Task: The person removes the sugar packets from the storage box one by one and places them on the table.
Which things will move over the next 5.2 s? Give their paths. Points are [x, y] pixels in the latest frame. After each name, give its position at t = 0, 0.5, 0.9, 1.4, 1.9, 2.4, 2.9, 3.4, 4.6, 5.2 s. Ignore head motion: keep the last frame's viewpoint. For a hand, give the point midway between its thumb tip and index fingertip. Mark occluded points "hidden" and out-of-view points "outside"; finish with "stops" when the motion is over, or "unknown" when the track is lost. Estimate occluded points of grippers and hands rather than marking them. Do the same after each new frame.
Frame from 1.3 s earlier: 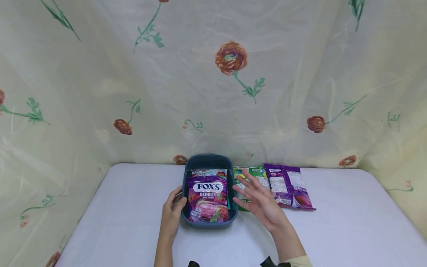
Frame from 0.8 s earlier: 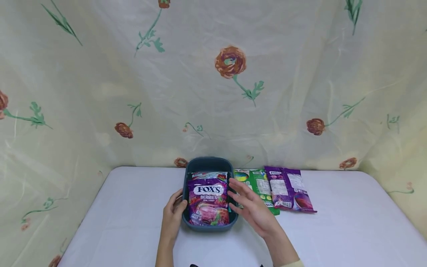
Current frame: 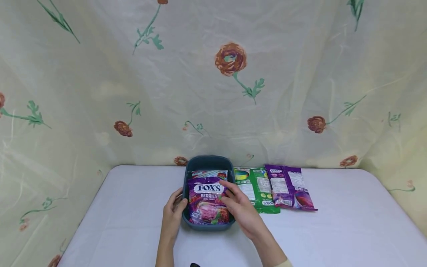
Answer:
purple Fox's Berries candy bag: [208, 201] [208, 201] [208, 200] [207, 200] [207, 199] [207, 197] [207, 197] [207, 197] [210, 192] [216, 191]
right hand: [229, 184] [222, 189] [220, 191] [223, 188] [223, 190] [217, 191] [216, 193] [220, 191] [230, 183] [238, 182]

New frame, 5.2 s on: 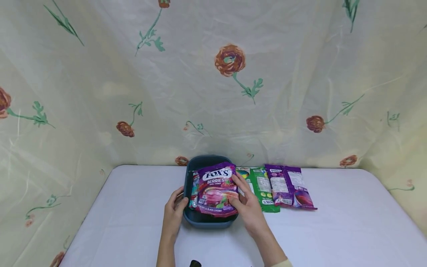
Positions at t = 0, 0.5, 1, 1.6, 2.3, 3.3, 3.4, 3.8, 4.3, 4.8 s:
purple Fox's Berries candy bag: [217, 190] [222, 189] [230, 193] [239, 199] [245, 202] [261, 211] [263, 212] [264, 219] [264, 226] [261, 229]
right hand: [238, 181] [243, 181] [252, 184] [260, 192] [267, 195] [282, 204] [283, 205] [284, 211] [285, 219] [281, 219]

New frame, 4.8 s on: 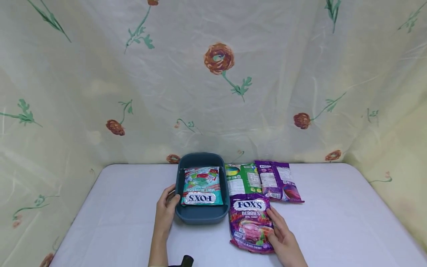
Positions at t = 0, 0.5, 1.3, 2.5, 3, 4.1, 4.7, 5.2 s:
right hand: [270, 213] [269, 215] [269, 215] [241, 186] [224, 179] [210, 184] [212, 183] [213, 178]

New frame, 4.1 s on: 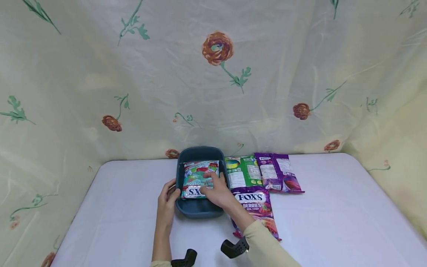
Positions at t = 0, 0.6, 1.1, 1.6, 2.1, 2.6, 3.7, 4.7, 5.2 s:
teal Fox's Mint Blossom candy bag: [202, 179] [201, 180] [201, 180] [202, 180] [200, 180] [202, 178] [214, 180] [228, 183] [236, 184]
right hand: [211, 179] [213, 177] [214, 172] [216, 171] [216, 171] [221, 169] [233, 171] [248, 175] [256, 176]

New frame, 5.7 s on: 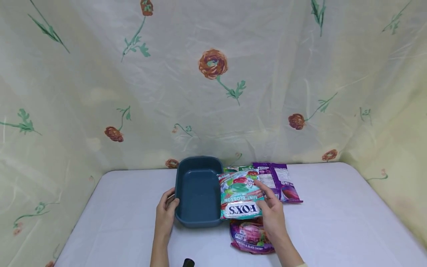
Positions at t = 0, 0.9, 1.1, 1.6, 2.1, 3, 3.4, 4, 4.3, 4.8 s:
teal Fox's Mint Blossom candy bag: [241, 195] [251, 200] [252, 202] [262, 206] [268, 211] [277, 214] [279, 215] [285, 216] [287, 217] [291, 218]
right hand: [262, 187] [270, 191] [271, 193] [281, 196] [287, 200] [294, 203] [297, 205] [304, 206] [307, 207] [310, 208]

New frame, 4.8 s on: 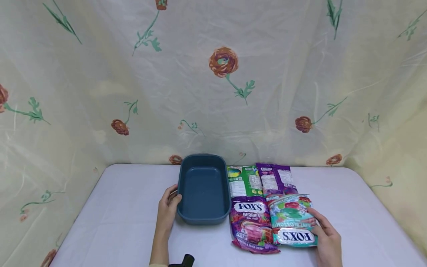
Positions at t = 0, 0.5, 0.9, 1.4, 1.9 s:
right hand: [312, 211] [313, 212] [312, 214] [311, 216] [321, 212]

